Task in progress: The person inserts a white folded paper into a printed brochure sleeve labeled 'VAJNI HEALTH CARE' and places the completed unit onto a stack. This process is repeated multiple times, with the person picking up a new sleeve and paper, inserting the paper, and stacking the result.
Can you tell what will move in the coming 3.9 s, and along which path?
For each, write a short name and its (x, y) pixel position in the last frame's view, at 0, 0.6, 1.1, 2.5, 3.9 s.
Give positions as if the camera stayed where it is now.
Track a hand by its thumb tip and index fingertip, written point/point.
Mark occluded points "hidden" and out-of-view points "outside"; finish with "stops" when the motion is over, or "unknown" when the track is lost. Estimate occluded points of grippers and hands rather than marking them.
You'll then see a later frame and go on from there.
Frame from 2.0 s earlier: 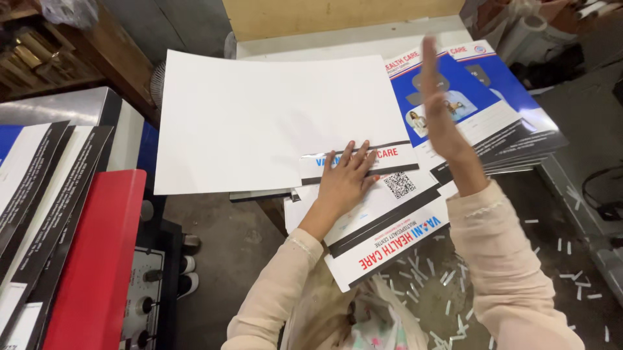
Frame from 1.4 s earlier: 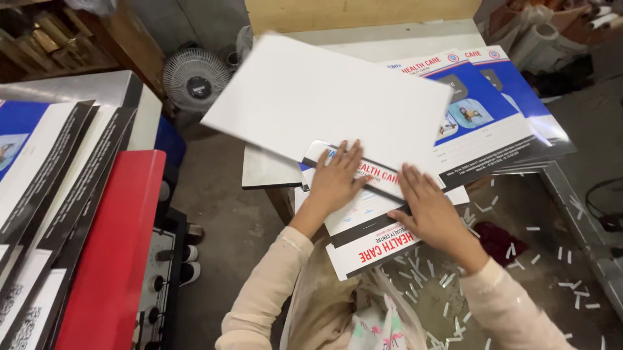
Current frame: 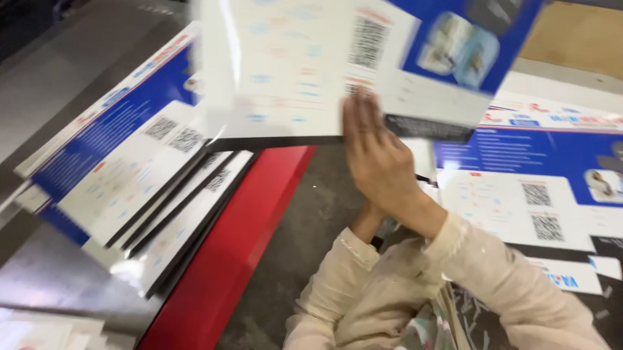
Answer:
printed health care folder: (360, 49) (165, 103) (407, 97) stops
printed health care folder: (540, 185) (540, 185) (561, 199) (511, 160) (500, 149)
left hand: (408, 161)/(396, 140) (386, 207)/(373, 189) (481, 313)/(462, 248) (504, 227)/(499, 216) (490, 229)/(500, 188)
right hand: (355, 135)/(351, 95) (268, 151)/(236, 110) (521, 303)/(505, 260) (545, 254)/(553, 248) (579, 268)/(586, 264)

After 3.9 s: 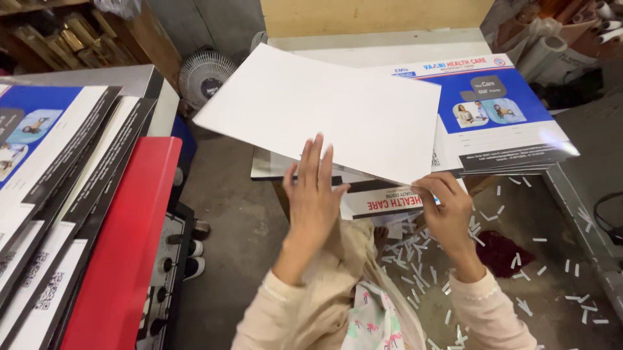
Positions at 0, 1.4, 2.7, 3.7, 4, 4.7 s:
printed health care folder: (329, 115) (372, 122) stops
left hand: (343, 187)/(326, 152) (369, 236)/(366, 228) (348, 226)/(347, 219) (353, 232)/(364, 222) (352, 236)/(365, 225) (358, 234)/(367, 223)
right hand: (418, 187)/(419, 182) (381, 229)/(374, 223) (379, 218)/(373, 219) (372, 225)/(372, 217) stops

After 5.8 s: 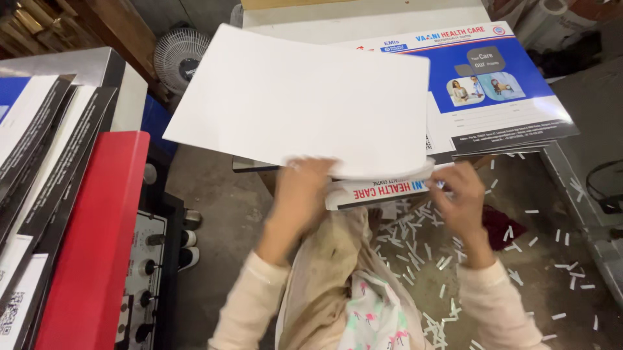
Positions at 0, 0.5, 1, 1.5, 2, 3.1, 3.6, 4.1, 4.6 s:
printed health care folder: (307, 105) (307, 100) (301, 99) (295, 102) (306, 100) (150, 74) outside outside outside
left hand: (343, 188)/(339, 167) (329, 148)/(305, 131) (327, 148)/(303, 130) (366, 165)/(371, 138) (365, 170)/(362, 136) (274, 171)/(235, 144) (212, 213)/(193, 202) (266, 222)/(260, 208) (325, 219)/(324, 206)
right hand: (427, 182)/(431, 177) (423, 150)/(432, 155) (330, 166)/(343, 113) (431, 96)/(434, 51) (383, 161)/(391, 122) (206, 206)/(205, 124) outside (293, 217)/(258, 143) (381, 207)/(363, 170)

